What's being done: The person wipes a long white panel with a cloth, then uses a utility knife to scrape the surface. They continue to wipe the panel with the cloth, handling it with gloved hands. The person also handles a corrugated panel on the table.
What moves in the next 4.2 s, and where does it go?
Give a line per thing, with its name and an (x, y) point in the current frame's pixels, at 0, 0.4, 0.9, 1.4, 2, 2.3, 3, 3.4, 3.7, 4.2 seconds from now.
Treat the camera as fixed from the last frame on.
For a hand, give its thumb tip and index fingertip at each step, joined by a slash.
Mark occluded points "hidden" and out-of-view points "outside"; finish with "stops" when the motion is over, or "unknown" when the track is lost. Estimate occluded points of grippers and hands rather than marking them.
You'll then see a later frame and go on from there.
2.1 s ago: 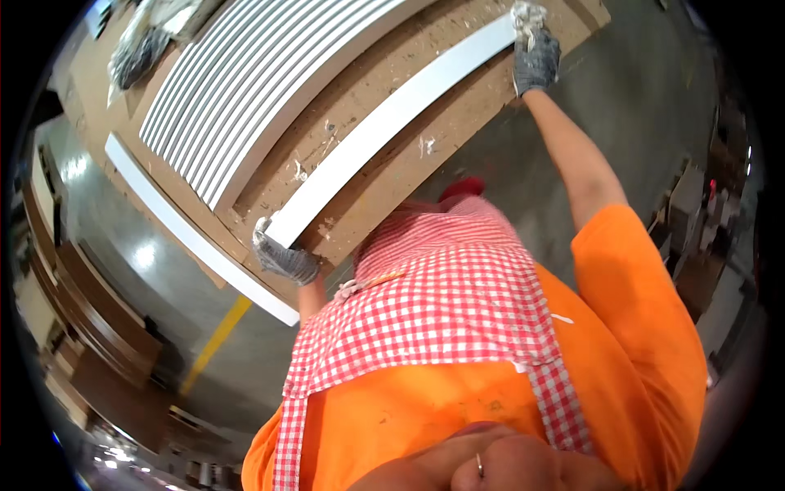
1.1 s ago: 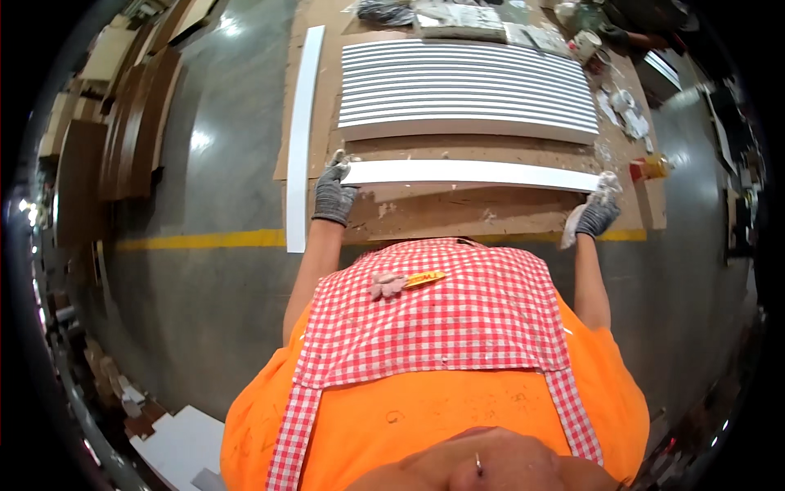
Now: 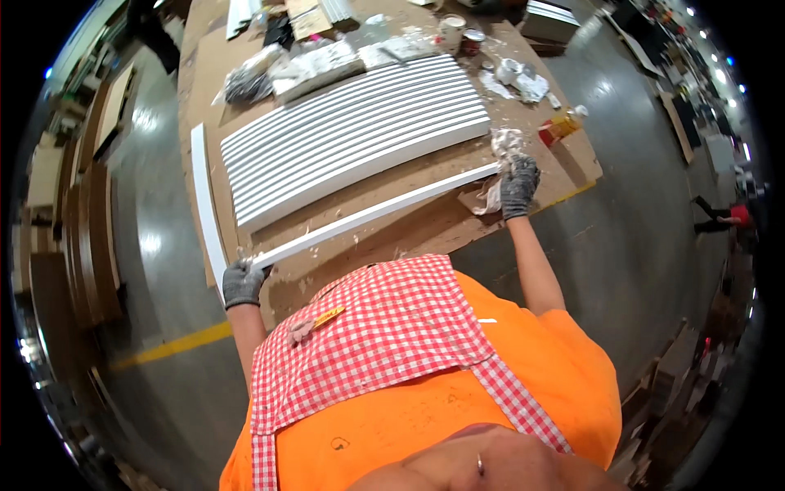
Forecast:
long white panel: (385, 207) (387, 195) (388, 203) (392, 198) (378, 206) (374, 213) (391, 199) (394, 195) (383, 197) (367, 210)
crumpled white cloth: (504, 160) (506, 162) (428, 170) (252, 233) (201, 306) (306, 216) (433, 183) (498, 162) (515, 166) (470, 169)
left hand: (250, 258)/(251, 253) (241, 258)/(243, 241) (272, 273)/(260, 259) (272, 270)/(245, 244) (258, 271)/(252, 258) (268, 265)/(261, 252) (258, 255)/(261, 247) (246, 255)/(253, 249) (244, 245)/(259, 247) (244, 255)/(265, 262)
right hand: (507, 164)/(513, 157) (519, 149)/(526, 143) (427, 178)/(429, 167) (264, 255)/(259, 242) (221, 315)/(213, 304) (301, 211)/(300, 198) (438, 179)/(441, 169) (515, 147)/(516, 150) (534, 152)/(534, 153) (467, 163)/(468, 153)

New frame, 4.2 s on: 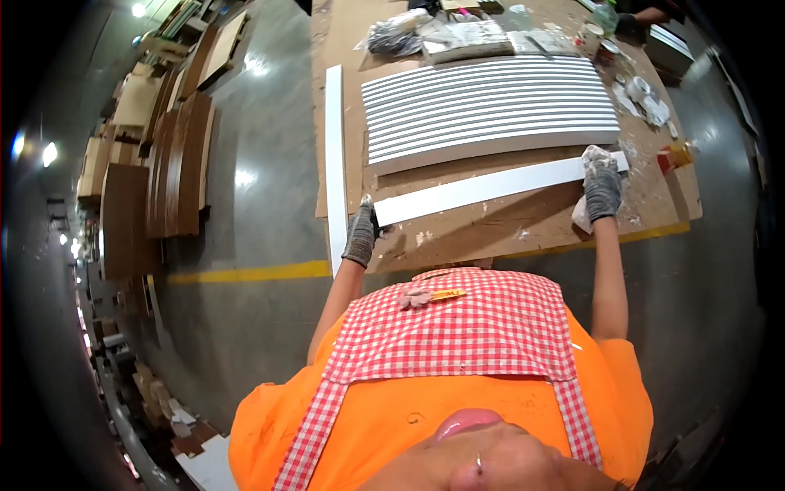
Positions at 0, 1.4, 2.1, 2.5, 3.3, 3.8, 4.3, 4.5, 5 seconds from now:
long white panel: (497, 184) (531, 185) (514, 199) (512, 196) (312, 147) (309, 156) (330, 158) (331, 155) (334, 152)
crumpled white cloth: (592, 172) (494, 228) (546, 209) (551, 211) (553, 203) stops
left hand: (365, 196)/(384, 209) (412, 242)/(407, 208) (412, 245)/(417, 249) (420, 257)/(430, 257) (335, 247)/(324, 249) (342, 248)/(346, 245) (346, 247)/(350, 245) (345, 246)/(348, 244) (352, 252)/(329, 237)
right hand: (591, 166)/(593, 156) (496, 209)/(494, 202) (561, 199)/(562, 190) (570, 198)/(564, 200) (573, 196)/(569, 194) stops

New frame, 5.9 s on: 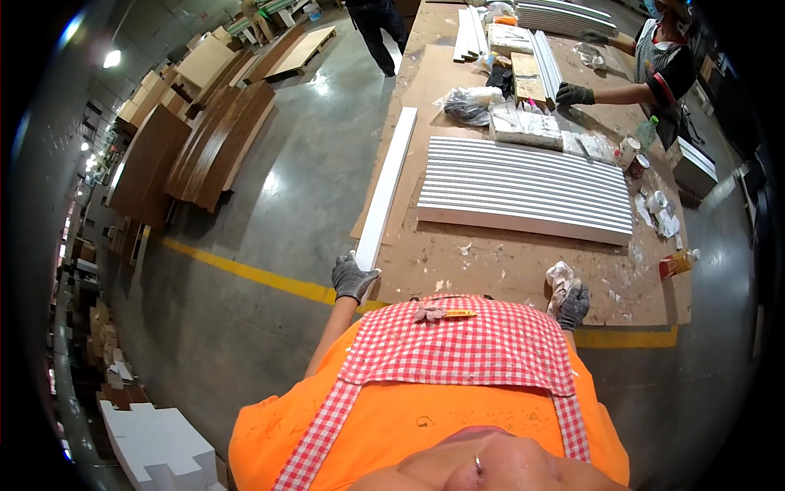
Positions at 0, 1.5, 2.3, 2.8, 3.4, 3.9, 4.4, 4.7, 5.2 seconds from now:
long white panel: (527, 226) (523, 227) (517, 275) (529, 278) (530, 279) (527, 275) (530, 275) (532, 273) (535, 271)
crumpled white cloth: (559, 282) (605, 266) (620, 241) (504, 188) (514, 191) stops
utility knife blade: (581, 149) (581, 149) (581, 149) (581, 149) (581, 149) (582, 141) (499, 231) (436, 248) (520, 262)
left hand: (373, 273)/(352, 256) (417, 222)/(417, 213) (404, 253)/(409, 258) (412, 257)/(414, 258) (416, 258)/(418, 259) (415, 257)/(415, 256) (412, 250)/(422, 256) (409, 251)/(418, 255) (430, 253)/(429, 257)
right hand: (577, 283)/(572, 283) (619, 250)/(617, 248) (635, 227)/(634, 219) (507, 178)/(514, 171) (578, 150)/(587, 152) (580, 146)/(587, 150) (505, 242)/(501, 243) (437, 259)/(439, 250) (525, 276)/(524, 267)

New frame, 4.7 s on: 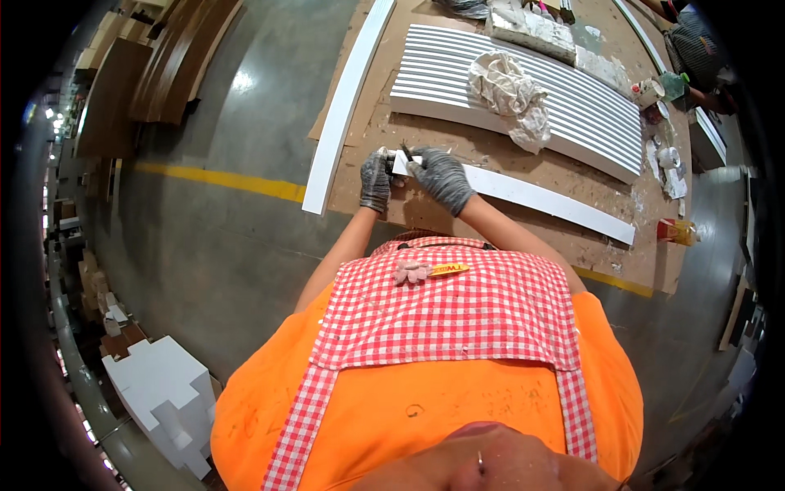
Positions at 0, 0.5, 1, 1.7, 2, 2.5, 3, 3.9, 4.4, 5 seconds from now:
utility knife blade: (408, 155) (511, 184) (492, 180) (598, 217) (653, 237) (659, 235) (581, 204) (601, 219) (640, 243) (623, 222)
left hand: (380, 152)/(391, 156) (404, 156)/(402, 160) (399, 153)/(397, 158) (398, 153)/(397, 161) (394, 148)/(402, 157) (373, 140)/(388, 148) (377, 153)/(391, 150) (378, 155)/(393, 152) (379, 155)/(392, 152) (393, 167)/(398, 161)
right hand: (411, 165)/(414, 154) (514, 196)/(513, 185) (494, 192)/(494, 179) (596, 217)/(596, 215) (651, 238)/(651, 241) (652, 231)/(643, 235) (577, 205)/(574, 203) (597, 223)/(597, 223) (640, 244)/(639, 246) (623, 232)/(624, 236)

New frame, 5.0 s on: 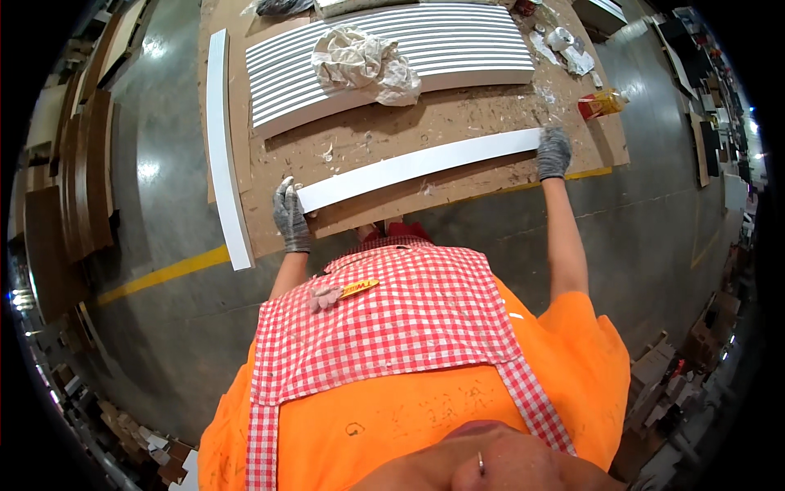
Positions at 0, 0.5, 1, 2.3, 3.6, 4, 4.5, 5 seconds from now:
long white panel: (427, 161) (425, 163) (425, 162) (420, 163) (402, 159) (407, 157) (397, 158) (388, 157)
utility knife blade: (540, 122) (522, 125) (459, 130) (442, 141) (460, 135) (429, 140) (409, 139) (385, 144)
left hand: (289, 189)/(292, 181) (285, 188)/(299, 183) (286, 190)/(300, 185) (285, 190)/(299, 183) (289, 199)/(268, 197) (280, 191)/(260, 191) stops
right hand: (546, 131)/(549, 134) (526, 129)/(527, 127) (461, 137)/(466, 135) (446, 150)/(449, 145) (466, 135)/(461, 131) (442, 138)/(434, 135) (421, 137)/(414, 136) (398, 139)/(390, 139)

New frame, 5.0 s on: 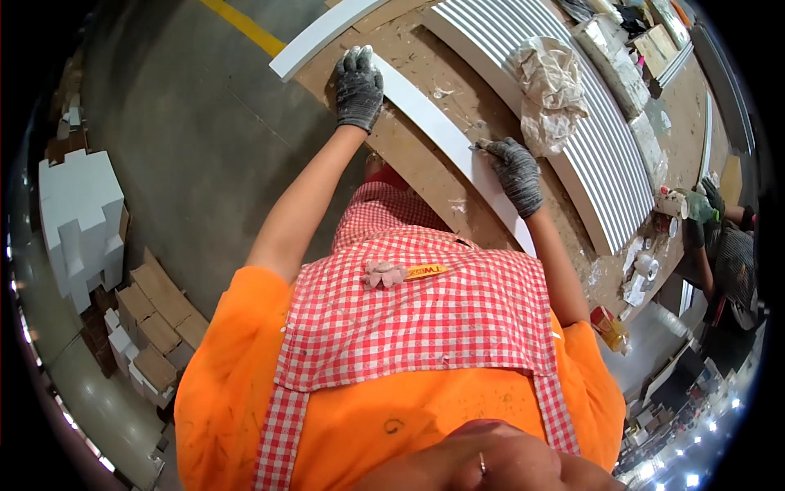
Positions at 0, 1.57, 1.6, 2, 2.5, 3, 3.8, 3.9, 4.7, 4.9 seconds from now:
long white panel: (466, 155) (431, 122) (431, 122) (426, 119) (426, 122) (425, 119) (469, 159) stops
utility knife blade: (478, 146) (396, 67) (393, 66) (387, 61) (378, 56) (391, 55) (483, 133) (504, 143) (446, 129) (393, 89)
left hand: (376, 68)/(369, 47) (375, 77)/(358, 52) (375, 78)/(359, 52) (371, 76)/(358, 51) (368, 74)/(356, 50) (374, 79)/(360, 53) (409, 90)/(405, 63) (406, 90)/(401, 63) (341, 77)/(351, 69) (339, 72)/(351, 69)
right hand: (490, 157)/(485, 148) (405, 73)/(405, 69) (404, 71)/(405, 67) (397, 66)/(399, 63) (390, 60)/(388, 54) (397, 59)/(396, 54) (484, 140)/(489, 131) (500, 153)/(503, 147) (443, 140)/(449, 138) (393, 99)/(401, 97)

